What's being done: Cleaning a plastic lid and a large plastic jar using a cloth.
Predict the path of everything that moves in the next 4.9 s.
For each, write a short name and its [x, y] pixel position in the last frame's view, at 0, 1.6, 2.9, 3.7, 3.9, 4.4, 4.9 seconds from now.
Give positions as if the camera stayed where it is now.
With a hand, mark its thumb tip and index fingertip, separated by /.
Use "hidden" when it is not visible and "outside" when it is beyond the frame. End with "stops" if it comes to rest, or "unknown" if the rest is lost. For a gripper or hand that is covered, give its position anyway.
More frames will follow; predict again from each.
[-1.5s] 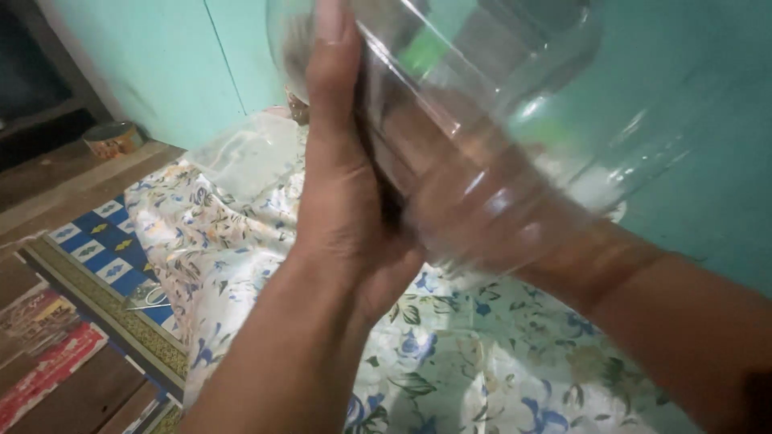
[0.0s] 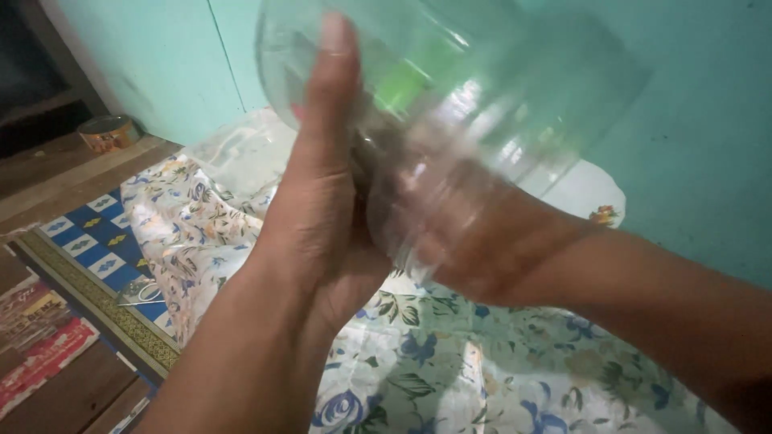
large clear plastic wafer jar with red label: [428, 102] [422, 118] [425, 95] [446, 133] [370, 119] [426, 142] [427, 127]
beige cloth: [380, 139] [392, 136] [411, 221] [397, 175] [399, 253] [399, 157] [400, 186]
left hand: [322, 57]/[401, 70] [302, 64]/[367, 89] [305, 35]/[368, 72] [333, 92]/[386, 111] [289, 105]/[386, 84] [269, 144]/[354, 81] [295, 107]/[352, 77]
right hand: [394, 224]/[363, 162] [406, 213]/[380, 188] [371, 181]/[373, 137] [362, 224]/[348, 214] [359, 218]/[345, 224] [337, 207]/[322, 158] [329, 161]/[327, 112]

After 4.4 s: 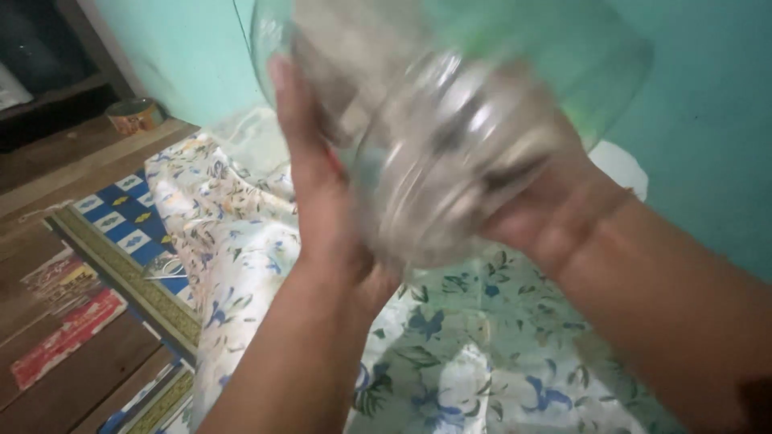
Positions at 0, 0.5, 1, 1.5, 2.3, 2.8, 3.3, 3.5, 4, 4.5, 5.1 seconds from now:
large clear plastic wafer jar with red label: [428, 96] [430, 82] [396, 101] [366, 101] [398, 76] [362, 88] [243, 86] [344, 95] [425, 129] [341, 69] [339, 97]
beige cloth: [404, 121] [404, 149] [424, 131] [514, 157] [438, 186] [430, 201] [573, 262] [537, 226] [602, 201] [528, 124] [543, 104]
left hand: [265, 82]/[359, 40] [292, 49]/[357, 35] [271, 44]/[379, 39] [287, 66]/[360, 53] [298, 33]/[392, 27] [268, 22]/[360, 27] [108, 107]/[244, 71] [230, 79]/[346, 85] [235, 16]/[276, 71] [275, 86]/[299, 116] [312, 84]/[372, 106]
right hand: [342, 170]/[328, 122] [333, 123]/[332, 73] [459, 48]/[401, 41] [469, 101]/[427, 86] [442, 170]/[407, 157] [471, 205]/[425, 203] [585, 174]/[524, 185] [550, 105]/[507, 121] outside/[508, 35] outside/[446, 56] [528, 46]/[494, 107]

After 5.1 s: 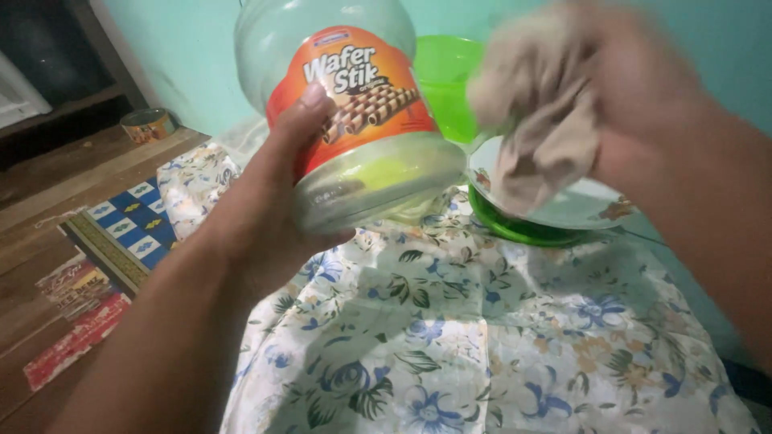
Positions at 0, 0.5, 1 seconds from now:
large clear plastic wafer jar with red label: [344, 108] [379, 99] [208, 100]
beige cloth: [537, 115] [469, 251] [432, 237]
left hand: [319, 96]/[376, 117] [189, 65]/[396, 67] [198, 114]/[247, 89]
right hand: [521, 61]/[490, 117] [469, 90]/[416, 116] [470, 163]/[433, 161]

